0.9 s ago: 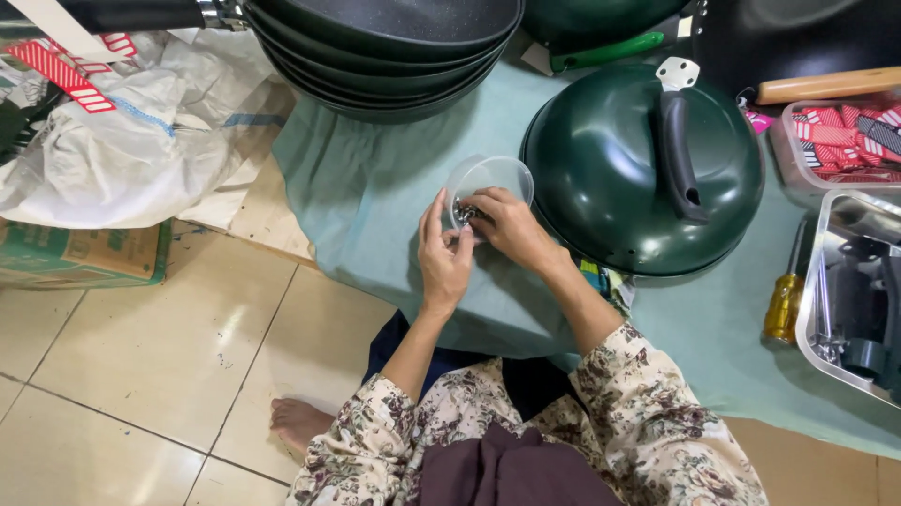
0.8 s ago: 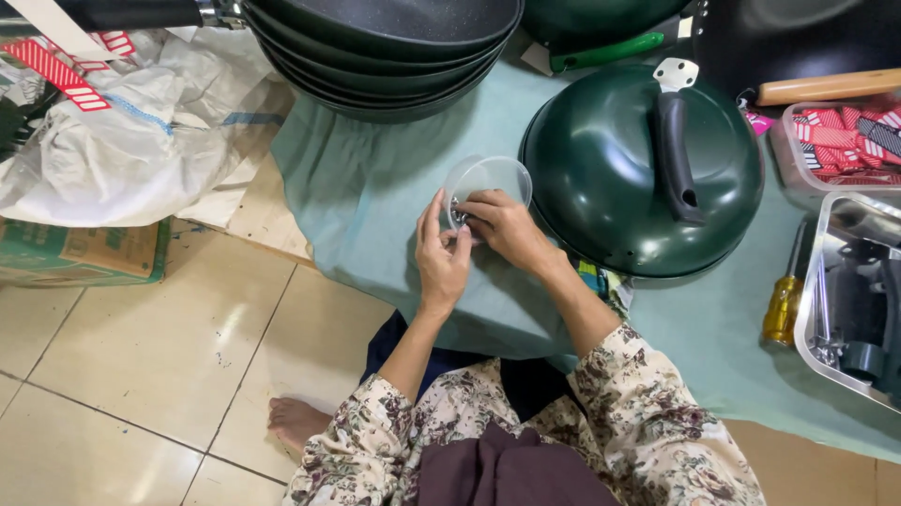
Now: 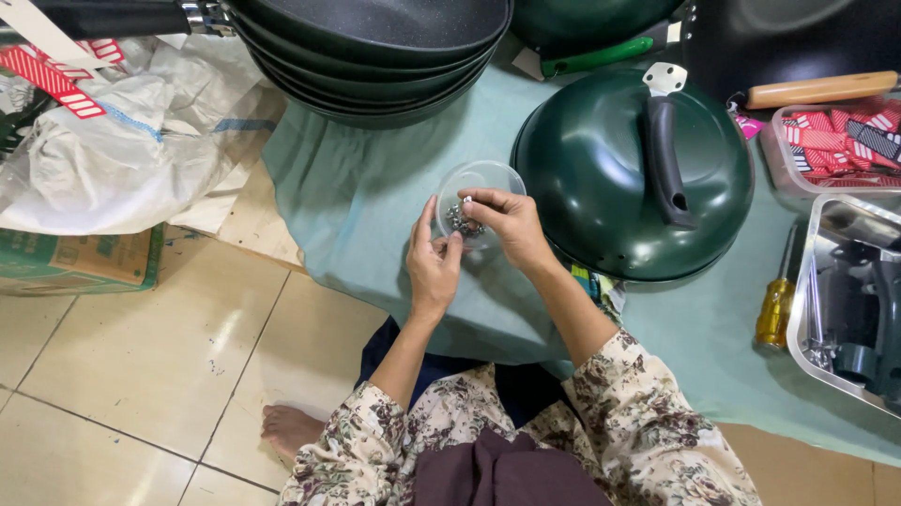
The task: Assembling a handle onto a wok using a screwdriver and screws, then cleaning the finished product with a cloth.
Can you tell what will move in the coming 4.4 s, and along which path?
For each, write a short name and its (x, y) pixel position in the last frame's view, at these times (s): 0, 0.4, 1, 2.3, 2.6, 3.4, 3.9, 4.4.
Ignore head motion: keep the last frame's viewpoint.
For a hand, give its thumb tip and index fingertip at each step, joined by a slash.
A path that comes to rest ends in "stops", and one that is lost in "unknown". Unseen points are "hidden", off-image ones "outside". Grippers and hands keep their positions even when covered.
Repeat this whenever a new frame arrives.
small handful of silver screws: (467, 204) (479, 199) (475, 216) hidden hidden hidden (509, 212) (496, 205)
right hand: (465, 208)/(462, 193) (482, 196)/(471, 181) (505, 176)/(460, 186) (470, 210)/(466, 197) (473, 223)/(470, 217) (460, 220)/(462, 217) (497, 190)/(489, 183) (512, 178)/(474, 173)

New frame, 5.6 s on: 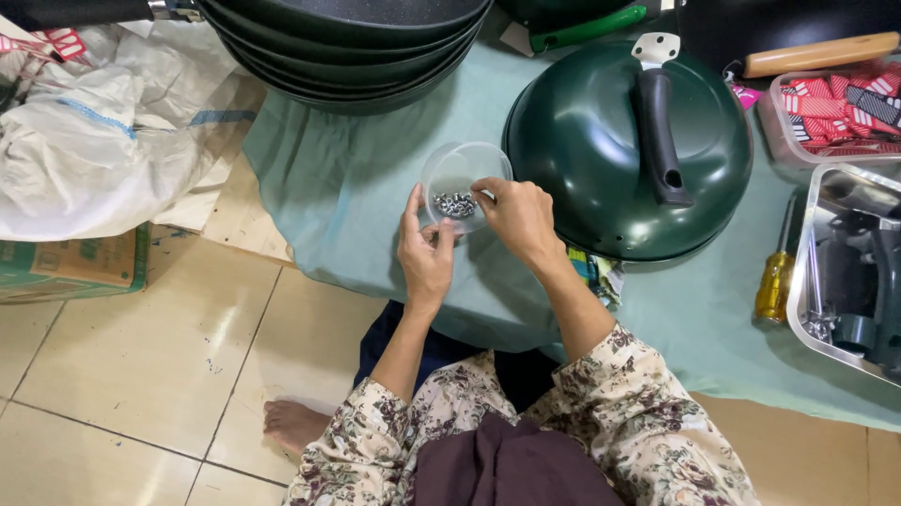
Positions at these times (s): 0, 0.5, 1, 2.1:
clear plastic cup of screws: (465, 187) (470, 188) (476, 190) (383, 175)
left hand: (442, 223)/(413, 187) (443, 224)/(418, 187) (447, 223)/(425, 185) (378, 213)/(353, 190)
right hand: (480, 195)/(475, 189) (467, 199)/(461, 195) (463, 201)/(451, 197) (592, 277)/(592, 272)

